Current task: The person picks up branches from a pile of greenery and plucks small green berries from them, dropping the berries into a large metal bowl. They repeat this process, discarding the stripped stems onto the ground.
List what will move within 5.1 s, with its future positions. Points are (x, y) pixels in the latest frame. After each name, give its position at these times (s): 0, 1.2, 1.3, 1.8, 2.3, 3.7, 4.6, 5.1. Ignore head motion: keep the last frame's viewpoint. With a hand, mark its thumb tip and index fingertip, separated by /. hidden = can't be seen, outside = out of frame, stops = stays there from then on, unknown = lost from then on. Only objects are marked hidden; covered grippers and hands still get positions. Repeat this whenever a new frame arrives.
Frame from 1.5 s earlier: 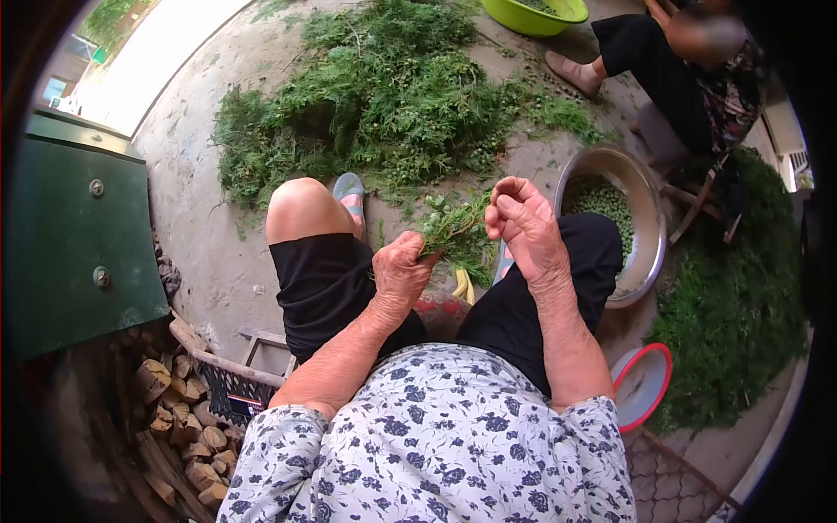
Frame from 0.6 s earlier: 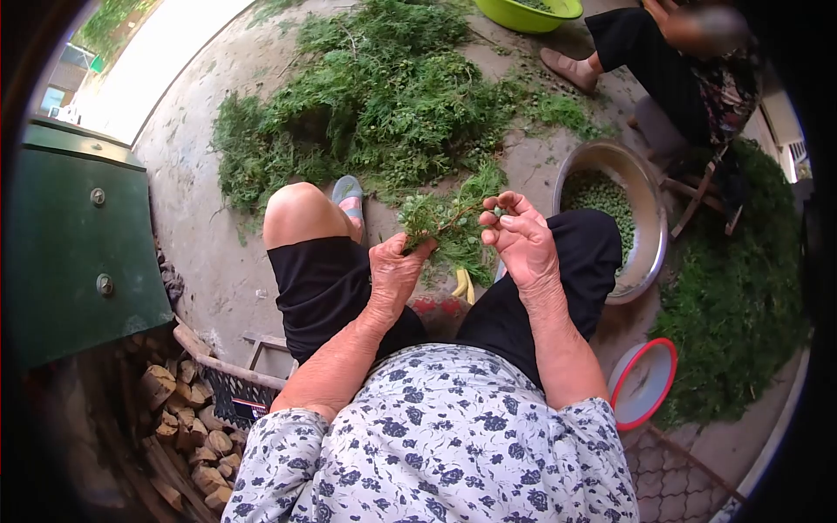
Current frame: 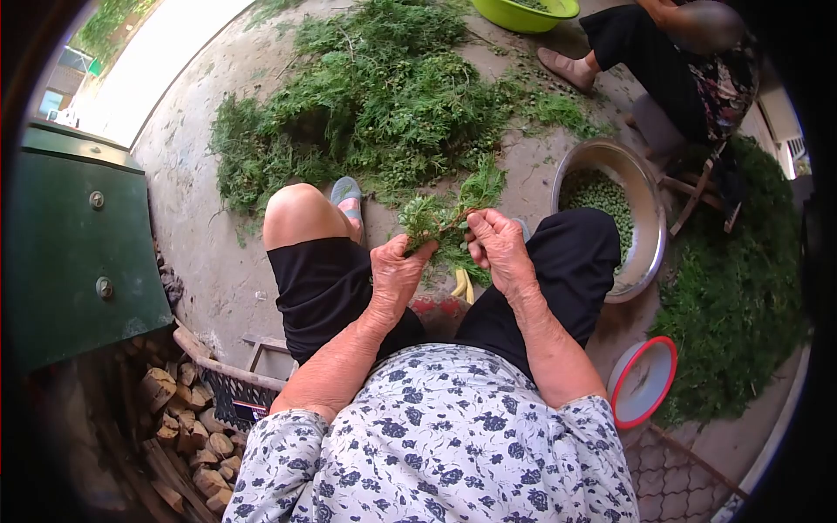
leafy green cypress branch: (445, 220) (437, 214) (437, 214) (423, 215) (448, 218) (456, 192) (425, 159) (424, 150)
left hand: (434, 245)/(427, 241) (430, 237)/(427, 234) (429, 238)/(427, 235) (419, 233)/(420, 231) (446, 243)/(443, 242) (430, 227)/(442, 200) (406, 200)/(415, 170) (397, 185)/(406, 160)
right hand: (467, 221)/(463, 220) (461, 220)/(468, 217) (461, 220)/(470, 216) (478, 220)/(476, 218) (489, 204)/(492, 207) (527, 210)/(523, 199) (443, 213)/(446, 196) (480, 190)/(474, 190)

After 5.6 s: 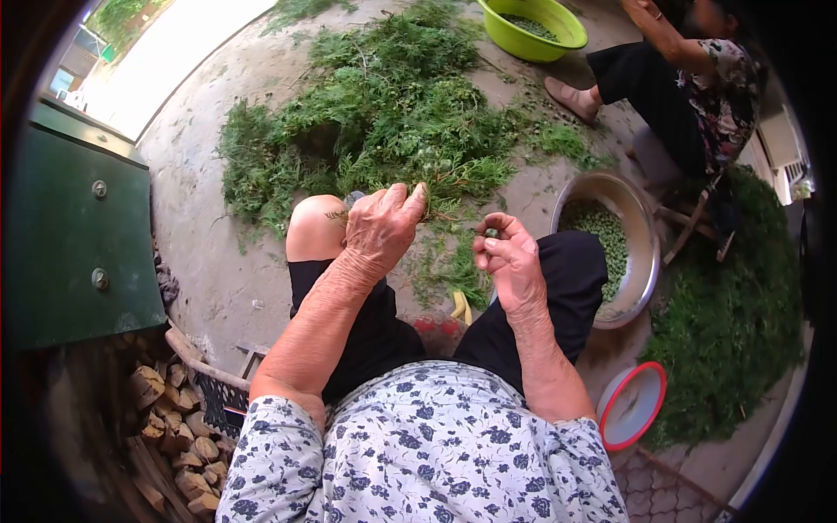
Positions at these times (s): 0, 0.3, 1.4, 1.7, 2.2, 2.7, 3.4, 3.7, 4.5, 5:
leafy green cypress branch: (442, 183) (442, 194) (457, 206) (453, 206) (455, 209) (449, 203) (454, 209) stops
left hand: (410, 209)/(421, 189) (412, 210)/(424, 194) (431, 235)/(447, 217) (427, 238)/(439, 220) (432, 240)/(446, 223) (426, 236)/(436, 218) (431, 241)/(443, 223) stops
right hand: (505, 217)/(495, 221) (464, 223)/(464, 243) (477, 218)/(493, 208) (565, 190)/(561, 187) (474, 229)/(490, 220) (567, 209)/(557, 203) (483, 226)/(478, 222) (483, 231)/(478, 224) (531, 208)/(528, 198) (488, 218)/(485, 219)

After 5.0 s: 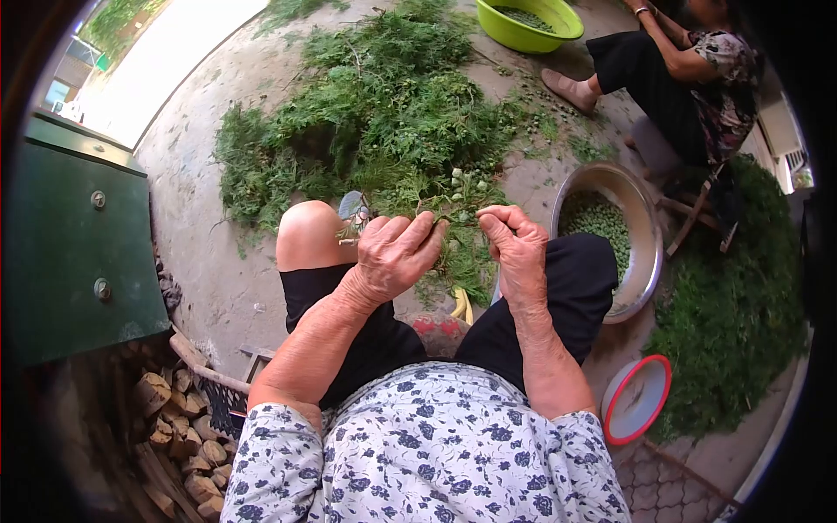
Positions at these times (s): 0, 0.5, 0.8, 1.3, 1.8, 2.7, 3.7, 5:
leafy green cypress branch: (450, 209) (449, 211) (452, 210) (458, 199) (461, 218) (467, 206) (413, 190) (462, 91)
left hand: (426, 241)/(439, 226) (425, 243)/(437, 228) (431, 244)/(444, 227) (412, 226)/(418, 209) (430, 254)/(450, 234) (417, 224)/(426, 205) (382, 184)/(398, 190) (468, 94)/(457, 78)
right hand: (483, 218)/(481, 219) (474, 220)/(474, 215) (473, 221)/(478, 217) (659, 250)/(669, 239) (480, 224)/(481, 224) (635, 240)/(642, 229) (456, 215)/(448, 200) (468, 124)/(479, 116)

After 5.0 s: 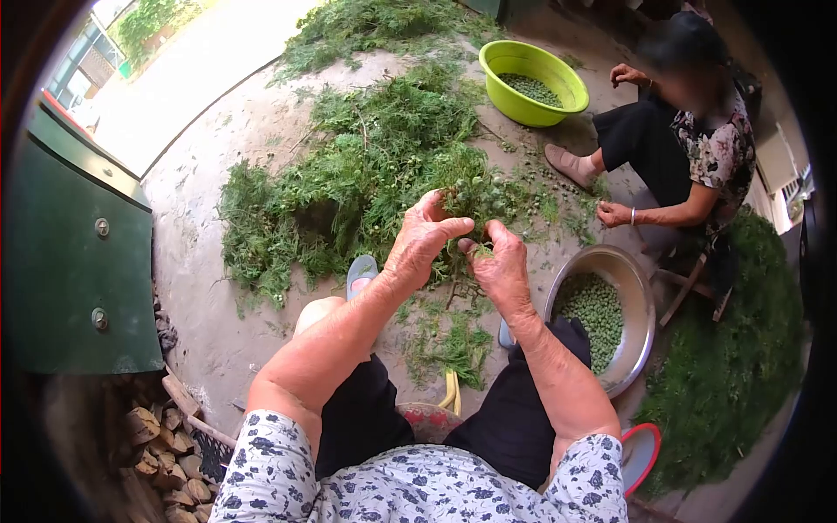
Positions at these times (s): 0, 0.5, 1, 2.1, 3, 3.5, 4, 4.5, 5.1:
left hand: (470, 219)/(461, 193) (464, 191)/(457, 179) (470, 203)/(462, 191) (475, 194)/(474, 193) (470, 204)/(467, 196) (471, 209)/(467, 203) (472, 205)/(470, 203) (462, 186)/(463, 181) (462, 187)/(458, 181)
right hand: (467, 244)/(480, 234) (496, 180)/(496, 174) (475, 193)/(477, 175) (494, 178)/(486, 181) (464, 192)/(467, 183) (468, 198)/(469, 202) (472, 194)/(472, 195) (476, 194)/(479, 193) (518, 166)/(512, 172)

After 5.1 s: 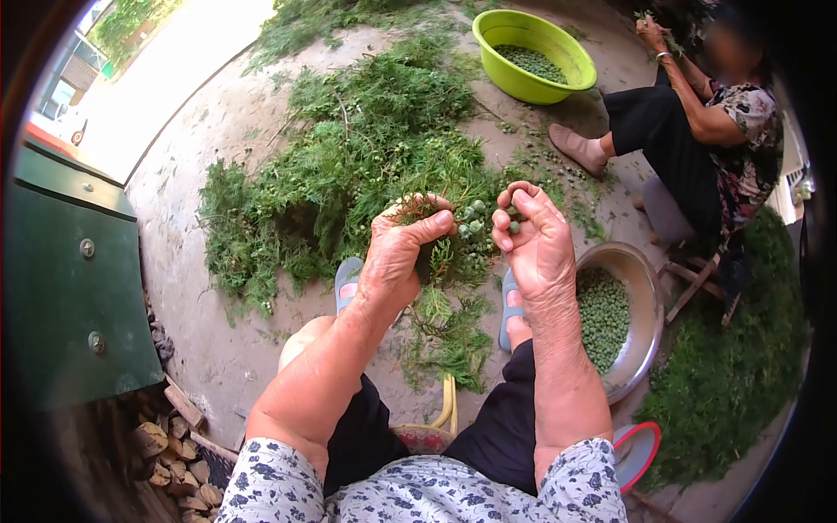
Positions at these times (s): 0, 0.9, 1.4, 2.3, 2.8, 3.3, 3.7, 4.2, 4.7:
handful of small green berries: (513, 220) (528, 211) hidden hidden (514, 215) (505, 220) (499, 224) (575, 231) hidden
left hand: (449, 214)/(444, 204) (444, 212)/(448, 217) (451, 215)/(454, 229) (451, 211)/(455, 221) (441, 203)/(443, 208) (445, 205)/(447, 209) (441, 201)/(444, 206) (442, 200)/(444, 207) (434, 201)/(437, 202)
right hand: (525, 185)/(516, 190) (547, 179)/(534, 185) (480, 209)/(480, 204) (463, 229)/(466, 220) (520, 187)/(511, 186) (486, 210)/(482, 210) (469, 232)/(471, 221) (583, 196)/(576, 199) (653, 280)/(651, 287)

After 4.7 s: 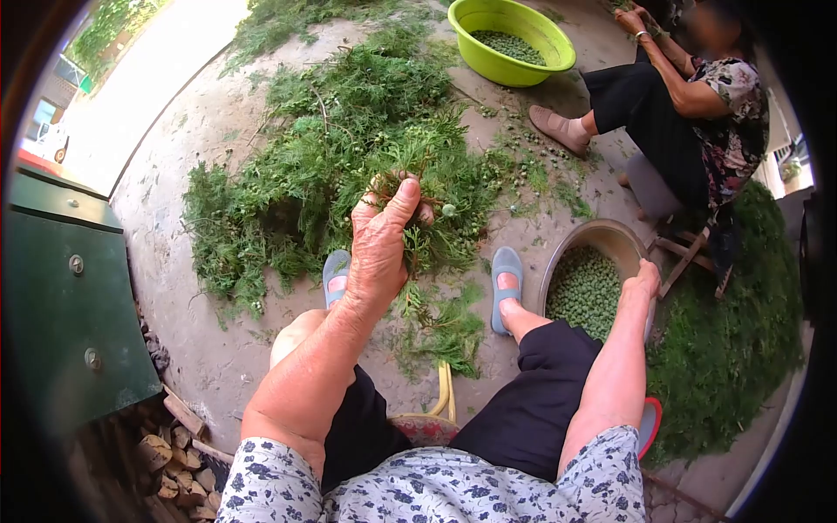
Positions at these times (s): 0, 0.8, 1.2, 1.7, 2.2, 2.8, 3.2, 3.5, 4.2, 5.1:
leafy green cypress branch: (429, 216) (454, 221) (456, 222) (453, 227) (451, 218) (442, 226) (401, 226) (397, 231) (381, 266) hidden
left hand: (412, 182)/(416, 184) (470, 216)/(458, 200) (469, 217)/(465, 215) (471, 214)/(465, 215) (452, 198)/(441, 216) (437, 194)/(432, 219) (353, 169)/(383, 179) (334, 167)/(362, 173) (215, 209)/(234, 209) (212, 229)/(224, 223)
right hand: (642, 254)/(641, 262) (476, 216)/(474, 210) (503, 202)/(498, 203) (479, 222)/(478, 207) (503, 204)/(494, 195) (569, 181)/(564, 185) (639, 254)/(644, 251) (489, 245)/(474, 240) (443, 295)/(445, 289) (245, 89)/(253, 77)

